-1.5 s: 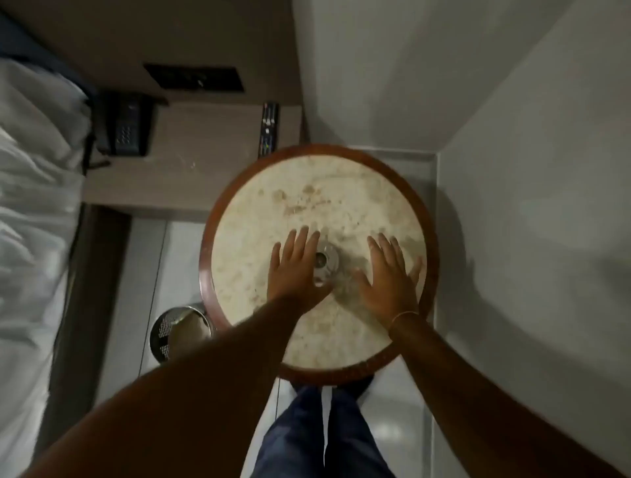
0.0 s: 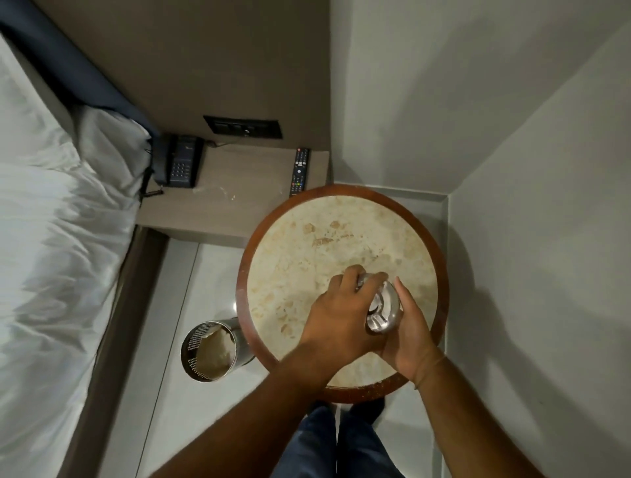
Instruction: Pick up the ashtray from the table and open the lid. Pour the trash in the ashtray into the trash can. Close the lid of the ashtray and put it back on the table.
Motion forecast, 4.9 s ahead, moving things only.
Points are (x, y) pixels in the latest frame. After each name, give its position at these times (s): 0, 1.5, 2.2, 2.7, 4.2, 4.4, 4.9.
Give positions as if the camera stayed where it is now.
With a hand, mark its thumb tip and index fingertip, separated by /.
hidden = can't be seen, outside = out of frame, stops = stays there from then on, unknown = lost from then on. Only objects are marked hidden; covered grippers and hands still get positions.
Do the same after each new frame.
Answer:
shiny metal ashtray lid with center hole: (379, 306) (206, 436) (175, 459) (178, 452) (168, 399) (204, 357) (305, 320)
round metal ashtray bowl: (385, 309) (194, 351) (173, 373) (169, 366) (215, 341) (239, 333) (316, 319)
left hand: (390, 328)/(382, 270) (229, 430)/(190, 415) (196, 446)/(158, 444) (195, 440)/(160, 440) (188, 393)/(155, 381) (229, 360)/(194, 338) (323, 339)/(302, 294)
right hand: (390, 276)/(357, 284) (175, 349)/(184, 343) (165, 393)/(168, 359) (165, 385)/(165, 358) (204, 325)/(210, 331) (235, 315)/(225, 331) (317, 300)/(300, 309)

